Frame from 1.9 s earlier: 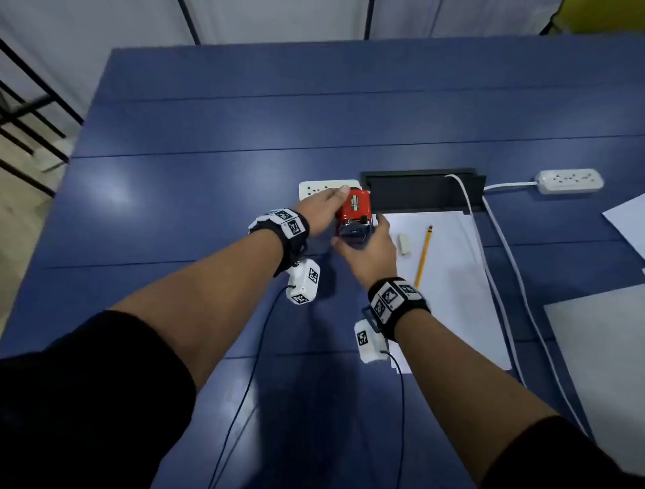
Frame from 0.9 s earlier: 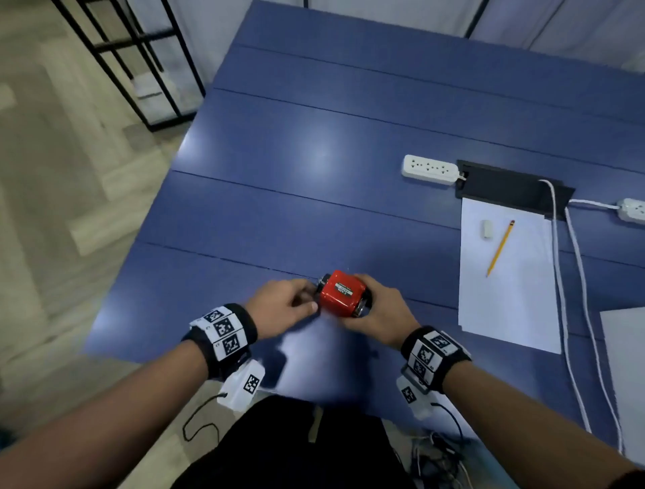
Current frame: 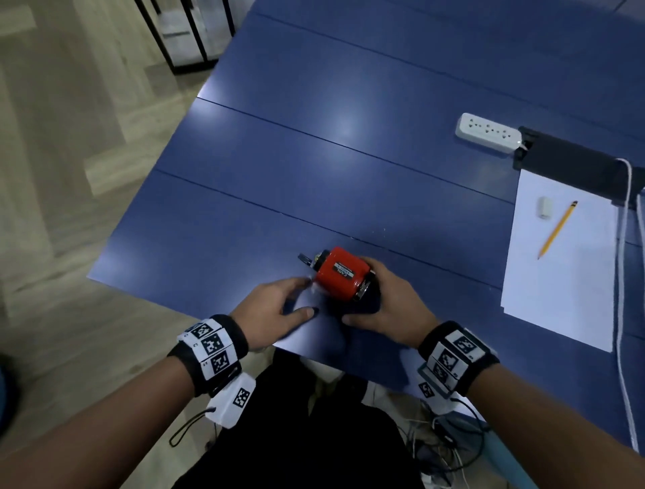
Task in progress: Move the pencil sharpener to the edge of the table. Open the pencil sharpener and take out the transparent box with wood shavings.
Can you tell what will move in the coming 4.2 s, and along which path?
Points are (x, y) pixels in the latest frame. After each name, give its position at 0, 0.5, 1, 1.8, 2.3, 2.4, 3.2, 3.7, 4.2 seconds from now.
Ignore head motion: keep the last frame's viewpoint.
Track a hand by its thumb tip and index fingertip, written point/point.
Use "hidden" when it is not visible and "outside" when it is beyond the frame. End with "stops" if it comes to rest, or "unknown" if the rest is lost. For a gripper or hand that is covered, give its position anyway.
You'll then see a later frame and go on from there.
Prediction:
left hand: (318, 309)/(312, 280) (329, 308)/(325, 286) (329, 301)/(318, 287) (319, 303)/(311, 288) (329, 317)/(358, 246) (331, 315)/(362, 254) (332, 307)/(357, 256) stops
right hand: (344, 322)/(354, 260) (353, 322)/(353, 277) (348, 320)/(349, 276) (341, 317)/(350, 278) (340, 311)/(365, 272) (339, 309)/(363, 275) (345, 315)/(370, 284) (344, 310)/(362, 283) (368, 324)/(391, 295)

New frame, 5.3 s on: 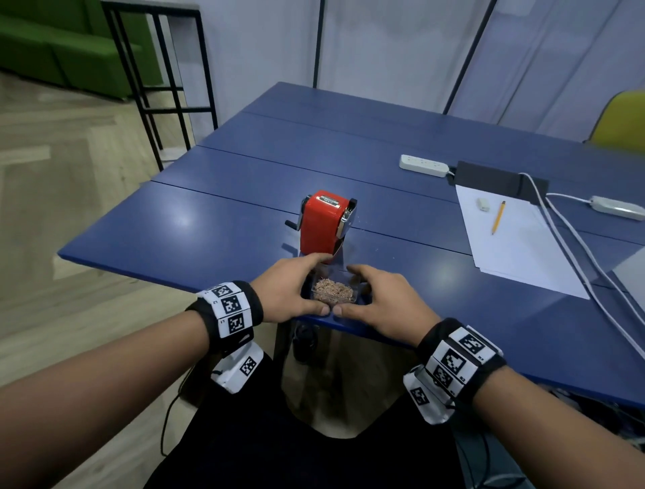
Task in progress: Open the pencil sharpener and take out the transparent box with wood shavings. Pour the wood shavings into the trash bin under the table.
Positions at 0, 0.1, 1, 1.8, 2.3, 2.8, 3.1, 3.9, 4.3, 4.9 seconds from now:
transparent shavings box: (335, 286) (335, 288) (301, 296) (197, 329) (194, 342) (215, 355) (227, 367) (222, 375) (224, 368) (226, 369)
left hand: (331, 312)/(332, 256) (330, 312)/(331, 266) (294, 323)/(291, 276) (191, 361)/(187, 309) (185, 364)/(186, 320) (185, 362)/(186, 338) (195, 388)/(195, 377) (194, 393)/(192, 390) (193, 391)/(190, 389) (191, 393)/(188, 396)
right hand: (332, 309)/(346, 261) (332, 313)/(346, 263) (300, 326)/(314, 276) (212, 316)/(218, 314) (212, 331)/(210, 336) (221, 352)/(232, 348) (226, 375)/(240, 363) (229, 388)/(235, 372) (230, 383)/(233, 367) (232, 380)/(236, 363)

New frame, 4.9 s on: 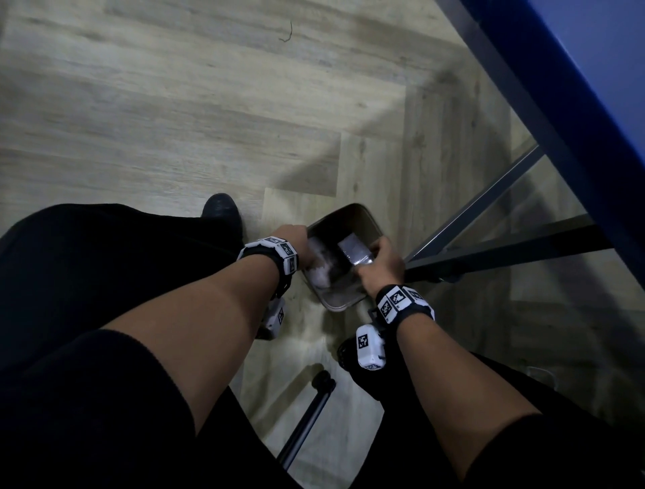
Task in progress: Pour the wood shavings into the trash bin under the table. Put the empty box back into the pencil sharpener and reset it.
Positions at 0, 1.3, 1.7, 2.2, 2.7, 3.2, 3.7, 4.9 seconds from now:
transparent shavings box: (355, 250) (447, 301) outside outside outside outside outside outside
left hand: (309, 253)/(303, 251) (411, 330)/(463, 256) (553, 488)/(637, 387) unknown
right hand: (356, 268)/(370, 253) (492, 302)/(460, 309) outside unknown

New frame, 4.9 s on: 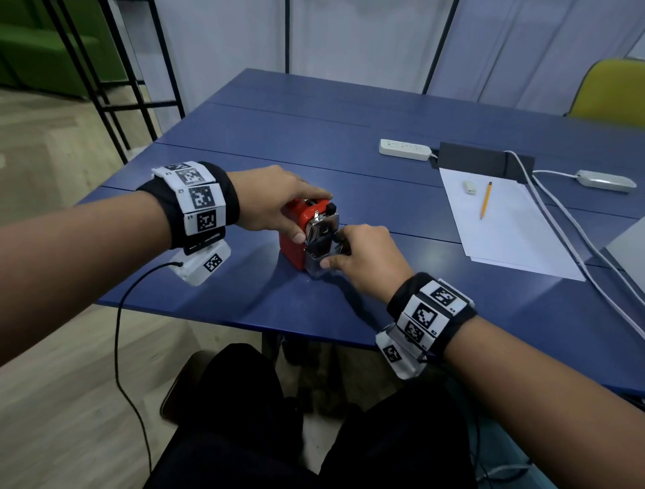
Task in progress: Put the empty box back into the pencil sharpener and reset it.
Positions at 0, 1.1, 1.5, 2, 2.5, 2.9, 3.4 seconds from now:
red pencil sharpener: (309, 233) (308, 234) (305, 228) (304, 227) (391, 190) (426, 165) (425, 161)
left hand: (303, 238)/(327, 192) (288, 238)/(327, 189) (283, 255)/(270, 182) (296, 295)/(275, 254) (292, 289)/(271, 248) (292, 286)/(272, 247) (293, 285)/(272, 241)
right hand: (324, 263)/(337, 254) (317, 253)/(340, 237) (289, 250)/(330, 201) (290, 245)/(324, 214) (377, 193)/(410, 179) (411, 166)/(446, 160) (410, 165)/(445, 161)

